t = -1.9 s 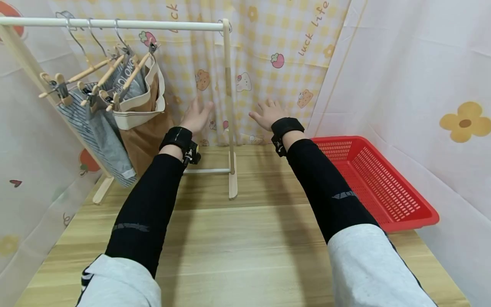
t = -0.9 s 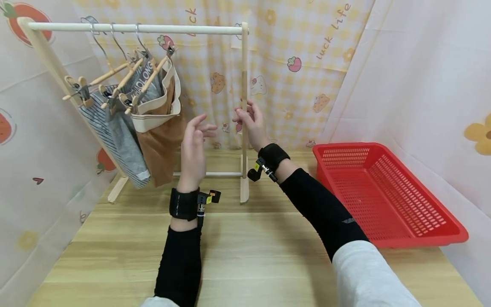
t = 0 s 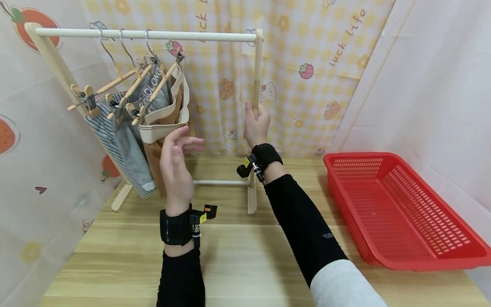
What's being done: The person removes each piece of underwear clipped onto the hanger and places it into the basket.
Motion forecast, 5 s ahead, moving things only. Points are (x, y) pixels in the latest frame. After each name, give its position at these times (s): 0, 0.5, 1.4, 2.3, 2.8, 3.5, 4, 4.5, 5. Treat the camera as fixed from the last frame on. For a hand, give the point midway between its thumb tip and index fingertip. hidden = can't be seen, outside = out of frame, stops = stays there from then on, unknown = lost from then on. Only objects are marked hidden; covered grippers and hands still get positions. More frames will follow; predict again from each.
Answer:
brown underwear with beige waistband: (161, 130) (161, 130) (161, 130) (161, 130) (194, 132) (198, 127) (200, 129) (208, 148) (195, 148)
wooden clip hanger: (159, 88) (159, 88) (159, 88) (163, 86) (165, 86) (168, 82) (168, 78) (174, 95) (180, 112)
left hand: (181, 137) (177, 137) (151, 142) (157, 139) (153, 115) (161, 90) (169, 94) (173, 126) (164, 149)
right hand: (245, 107) (245, 109) (243, 109) (244, 107) (243, 104) (242, 103) (242, 104) (244, 107) (274, 119)

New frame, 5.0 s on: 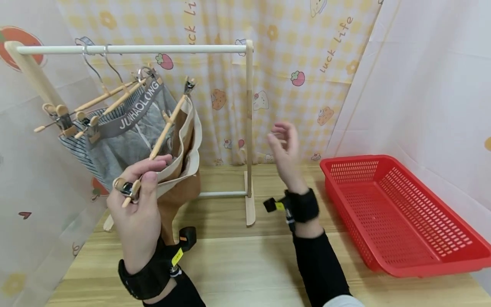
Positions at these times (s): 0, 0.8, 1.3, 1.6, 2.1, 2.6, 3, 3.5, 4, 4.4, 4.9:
brown underwear with beige waistband: (178, 177) (206, 202) (227, 208) (240, 210) (254, 202) (257, 210) (262, 208) (256, 205) (263, 213) stops
wooden clip hanger: (169, 126) (208, 150) (236, 160) (250, 164) (257, 162) (267, 168) (270, 169) (262, 167) (263, 167) (266, 168) (267, 170)
left hand: (152, 167) (154, 196) (168, 185) (182, 172) (178, 162) (188, 167) (205, 165) (196, 166) (196, 166) (199, 169) (191, 172)
right hand: (268, 128) (310, 142) (301, 139) (315, 153) (318, 154) (338, 169) (342, 174) (325, 166) stops

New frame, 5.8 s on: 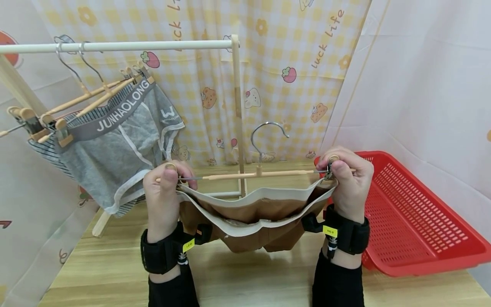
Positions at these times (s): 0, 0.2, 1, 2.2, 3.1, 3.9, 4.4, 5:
brown underwear with beige waistband: (254, 221) (254, 221) (216, 239) (217, 235) (216, 243) stops
left hand: (178, 179) (178, 178) (173, 179) (172, 171) (180, 177) (182, 170) stops

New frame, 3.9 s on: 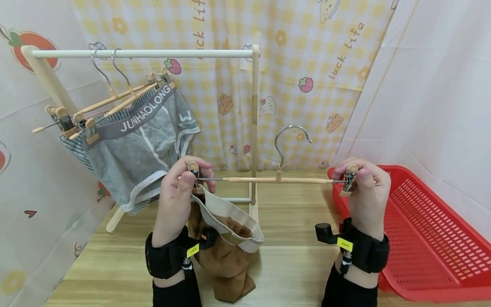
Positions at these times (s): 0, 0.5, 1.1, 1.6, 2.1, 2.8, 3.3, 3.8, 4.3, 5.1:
brown underwear with beige waistband: (229, 246) (228, 245) (229, 244) (229, 245) (230, 245) (230, 246) (229, 247) (231, 258) stops
left hand: (199, 173) (197, 172) (196, 173) (200, 174) (202, 173) (203, 174) (203, 173) (205, 174) (204, 173) (208, 168)

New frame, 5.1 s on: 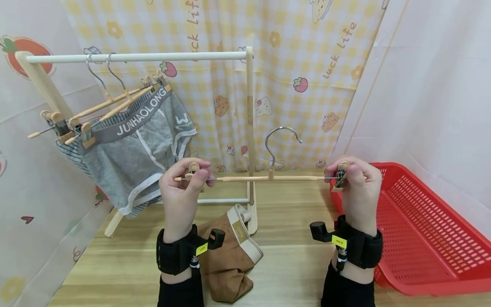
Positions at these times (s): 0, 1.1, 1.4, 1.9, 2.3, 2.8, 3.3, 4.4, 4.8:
wooden clip hanger: (271, 177) (263, 179) (261, 178) (252, 174) (238, 174) (251, 182) (251, 182) (252, 186) (252, 187)
left hand: (205, 168) (194, 171) (191, 172) (181, 171) (166, 170) (179, 170) stops
right hand: (336, 167) (326, 167) (333, 166) (320, 155) (300, 157) (276, 164) (220, 199) (219, 218) (239, 191)

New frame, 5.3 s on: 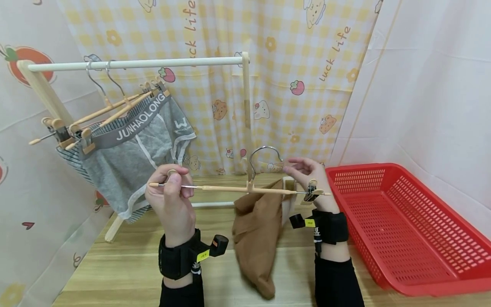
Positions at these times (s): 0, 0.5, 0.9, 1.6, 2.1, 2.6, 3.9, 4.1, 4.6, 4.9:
brown underwear with beige waistband: (259, 235) (323, 204) (339, 211) (341, 216) (342, 219) (342, 219) (333, 227) (333, 225) (362, 181) (391, 194)
wooden clip hanger: (250, 189) (251, 190) (252, 192) (252, 191) (252, 191) (252, 192) (240, 197) (242, 198) (242, 197) (242, 193)
left hand: (180, 175) (181, 175) (183, 175) (184, 174) (184, 174) (183, 174) (163, 179) (164, 179) (165, 178) (168, 175)
right hand: (284, 165) (370, 153) (413, 165) unknown

